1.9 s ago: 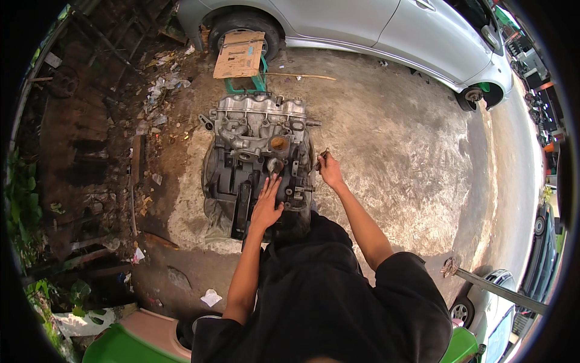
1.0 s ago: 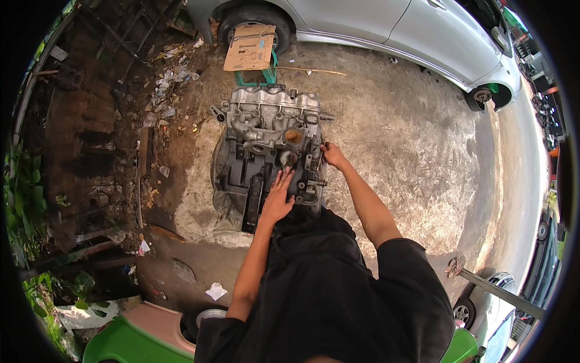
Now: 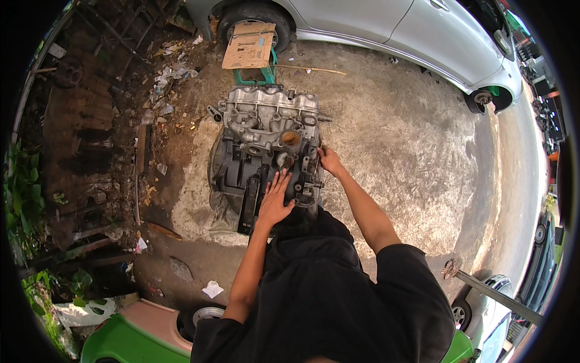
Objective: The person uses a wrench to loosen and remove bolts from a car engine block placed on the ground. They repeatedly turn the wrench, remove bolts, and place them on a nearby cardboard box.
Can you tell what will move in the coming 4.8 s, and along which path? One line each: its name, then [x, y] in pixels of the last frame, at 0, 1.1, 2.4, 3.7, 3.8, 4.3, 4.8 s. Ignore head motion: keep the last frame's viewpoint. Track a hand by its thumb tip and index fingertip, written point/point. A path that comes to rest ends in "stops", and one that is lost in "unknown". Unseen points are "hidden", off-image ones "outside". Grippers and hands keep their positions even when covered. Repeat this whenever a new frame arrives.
metal wrench: [319, 153] [318, 159] [334, 162] [320, 157] [320, 158] [318, 161] [319, 164]
right hand: [316, 147]/[319, 150] [314, 151]/[317, 156] [333, 161]/[332, 161] [317, 154]/[318, 159] [318, 154]/[318, 160] [315, 154]/[317, 156] [316, 156]/[319, 161]

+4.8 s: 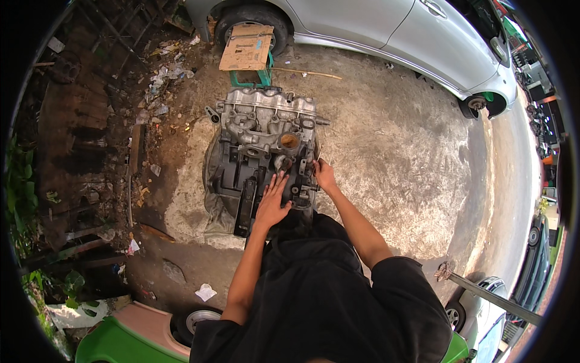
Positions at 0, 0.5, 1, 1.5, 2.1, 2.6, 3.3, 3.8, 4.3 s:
metal wrench: [315, 167] [315, 177] [314, 188] [326, 169] [330, 166] [323, 155] [319, 153] [319, 157] [314, 184]
right hand: [312, 159]/[315, 165] [311, 175]/[317, 174] [313, 191]/[317, 188] [321, 170]/[321, 169] [333, 158]/[335, 155] [321, 150]/[325, 143] [317, 152]/[320, 143] [316, 158]/[319, 151] [316, 193]/[313, 185]

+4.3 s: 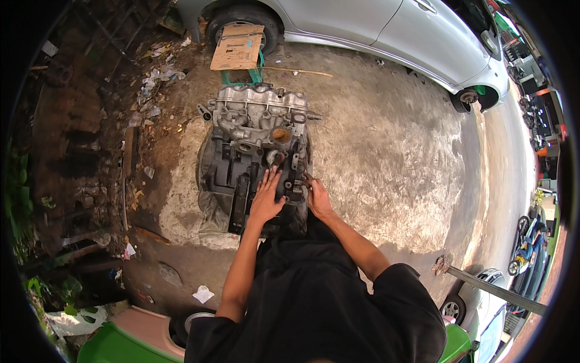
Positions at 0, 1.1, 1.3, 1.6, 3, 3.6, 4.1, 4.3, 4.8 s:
metal wrench: [307, 179] [312, 153] [311, 154] [312, 154] [308, 187] [326, 159] [317, 152] stops
right hand: [310, 188]/[306, 180] [311, 147]/[312, 141] [310, 147]/[311, 140] [308, 148]/[309, 142] [310, 198]/[310, 188] [330, 155]/[334, 151] [317, 149]/[320, 139] [314, 149]/[317, 139] [311, 151]/[314, 140]

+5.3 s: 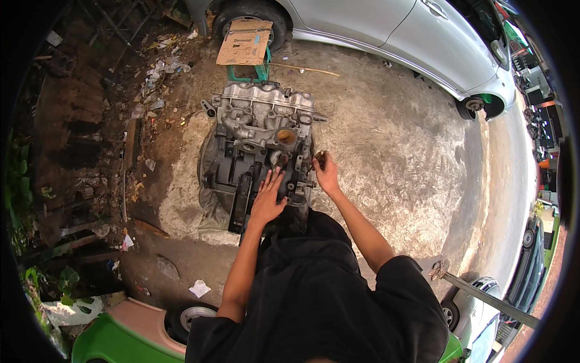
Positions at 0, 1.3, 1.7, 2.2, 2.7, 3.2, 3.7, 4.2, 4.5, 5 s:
metal wrench: [318, 160] [327, 171] [322, 157] [321, 153] [315, 160] [312, 166] [312, 182] [325, 170] [325, 158] [316, 159]
right hand: [315, 161]/[317, 155] [334, 168]/[335, 165] [329, 143]/[327, 146] [320, 142]/[320, 147] [312, 151]/[309, 155] [309, 167]/[313, 166] [314, 194]/[310, 185] [331, 165]/[329, 167] [327, 148]/[325, 152] [315, 148]/[316, 149]

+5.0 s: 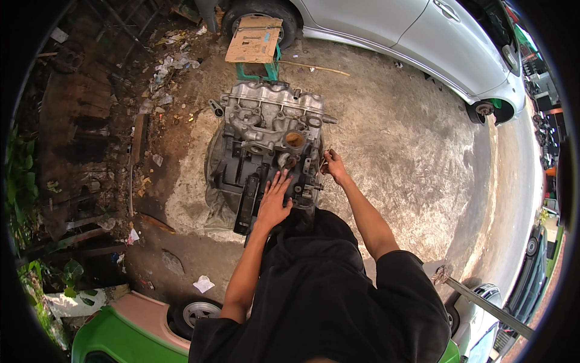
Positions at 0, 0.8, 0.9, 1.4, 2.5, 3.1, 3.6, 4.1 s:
right hand: [324, 149]/[325, 151] [317, 155]/[316, 157] [316, 155]/[315, 158] [317, 165]/[321, 163] [334, 157]/[333, 158] [322, 150]/[325, 151] [320, 153]/[321, 152] [317, 155]/[318, 154]

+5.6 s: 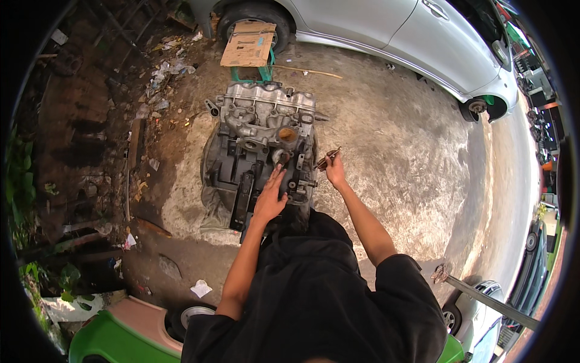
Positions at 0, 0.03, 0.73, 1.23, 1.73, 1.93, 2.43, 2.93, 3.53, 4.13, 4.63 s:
metal wrench: [326, 159] [327, 158] [317, 159] [315, 158] [311, 178] [310, 183] [316, 185] [326, 157] [316, 155] [317, 158] [314, 177]
right hand: [326, 156]/[328, 155] [324, 155]/[326, 154] [315, 154]/[315, 153] [312, 156]/[313, 152] [311, 183]/[312, 177] [311, 192]/[309, 179] [320, 189]/[318, 182] [324, 158]/[325, 153] [313, 154]/[315, 146] [313, 159]/[317, 150] [311, 179]/[313, 172]

